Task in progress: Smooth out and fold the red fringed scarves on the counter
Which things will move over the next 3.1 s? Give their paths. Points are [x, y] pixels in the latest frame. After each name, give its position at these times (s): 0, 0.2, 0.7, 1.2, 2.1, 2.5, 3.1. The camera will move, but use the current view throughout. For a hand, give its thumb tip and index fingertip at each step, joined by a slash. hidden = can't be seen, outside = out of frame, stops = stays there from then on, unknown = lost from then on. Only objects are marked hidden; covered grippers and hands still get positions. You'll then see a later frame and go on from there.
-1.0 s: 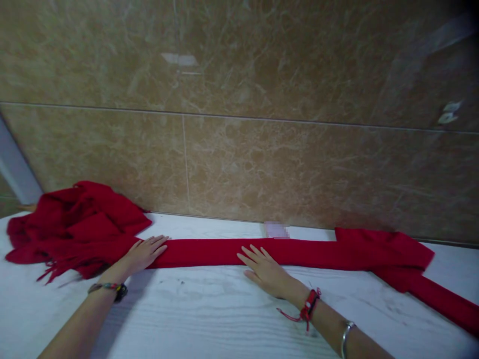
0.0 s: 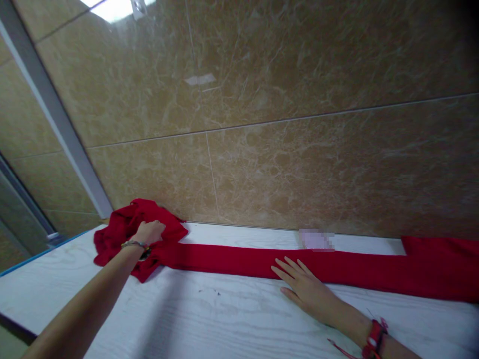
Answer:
red fringed scarf: [262, 262] [261, 262] [260, 261] [269, 260] [265, 262] [242, 259] [240, 257]
left hand: [169, 234]/[167, 234] [193, 235]/[195, 231] [244, 264]/[245, 249] [220, 254]/[219, 243] [189, 241]/[182, 232] [206, 248]/[204, 239] [252, 262]/[254, 248]

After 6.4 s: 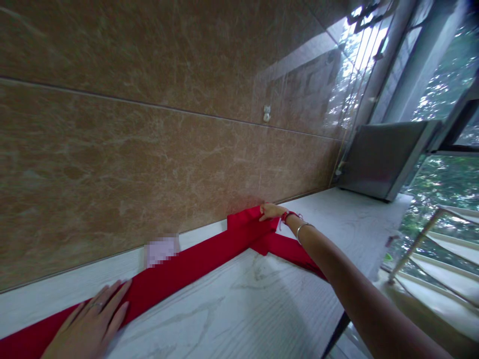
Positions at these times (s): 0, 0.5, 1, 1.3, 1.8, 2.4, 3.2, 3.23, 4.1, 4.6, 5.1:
red fringed scarf: [75, 319] [63, 325] [48, 333] outside outside outside outside outside outside outside outside

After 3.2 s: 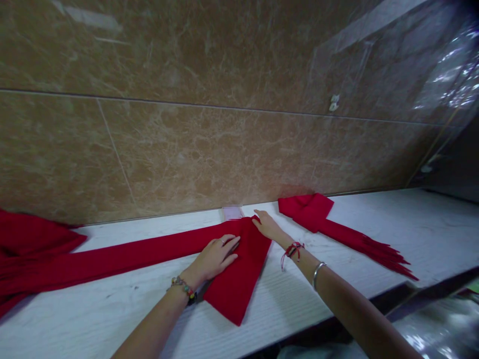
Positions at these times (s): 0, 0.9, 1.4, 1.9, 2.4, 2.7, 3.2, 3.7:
left hand: [238, 257]/[242, 240] [232, 254]/[233, 235] [220, 272]/[229, 242] [224, 246]/[219, 226] [217, 248]/[213, 238] [236, 252]/[235, 239] [237, 255]/[234, 241] [232, 256]/[233, 242]
right hand: [255, 219]/[255, 210] [243, 213]/[245, 208] [248, 217]/[248, 220] [249, 215]/[250, 206] [237, 267]/[229, 251] [253, 210]/[252, 210] [241, 203]/[241, 199] [239, 208]/[240, 203]

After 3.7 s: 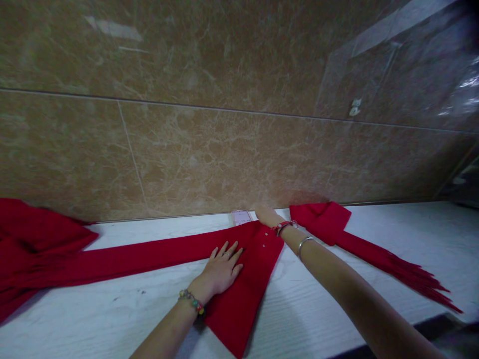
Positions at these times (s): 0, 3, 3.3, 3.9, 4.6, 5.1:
red fringed scarf: [176, 250] [219, 229] [211, 231] [221, 231] [213, 233] [216, 234]
left hand: [242, 265]/[243, 250] [155, 245]/[152, 234] [165, 243]/[165, 231] [158, 245]/[157, 236] [119, 239]/[121, 232] [115, 238]/[121, 239]
right hand: [250, 213]/[250, 208] [244, 267]/[235, 262] [222, 247]/[216, 234] [187, 247]/[187, 232] [158, 242]/[160, 231] [159, 243]/[161, 233]

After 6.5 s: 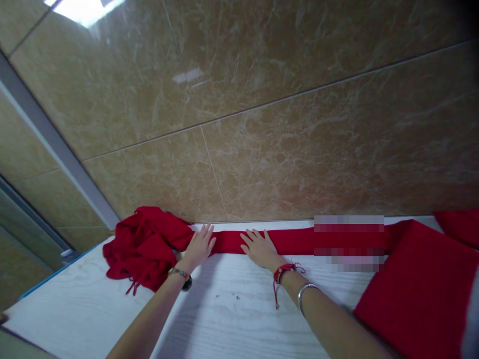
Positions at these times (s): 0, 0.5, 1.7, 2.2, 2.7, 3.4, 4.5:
red fringed scarf: [297, 241] [297, 241] [299, 241] [326, 241] [382, 244] [390, 260] [370, 276]
left hand: [212, 241]/[213, 230] [204, 254]/[208, 242] [221, 237]/[223, 234] [229, 226]/[227, 223] [352, 240]/[349, 228] [378, 266]/[385, 251] [310, 248]/[323, 252]
right hand: [242, 245]/[241, 235] [242, 246]/[241, 235] [237, 250]/[236, 239] [254, 239]/[255, 241] [397, 267]/[386, 271] [459, 313]/[411, 295] [407, 285]/[385, 279]

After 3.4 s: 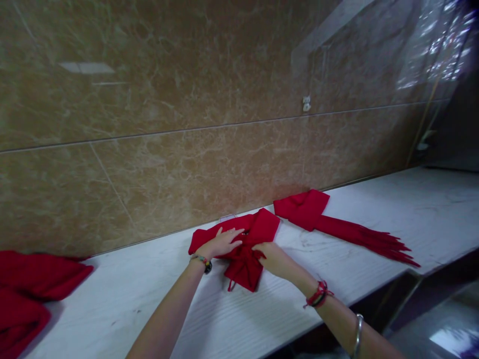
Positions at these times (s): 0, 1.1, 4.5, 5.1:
red fringed scarf: [243, 237] [236, 251] [244, 238] [250, 236]
left hand: [239, 243]/[245, 233] [202, 245]/[212, 245] unknown
right hand: [262, 254]/[249, 254] [252, 249]/[245, 250] [261, 246]/[259, 220] [292, 237]/[286, 233]

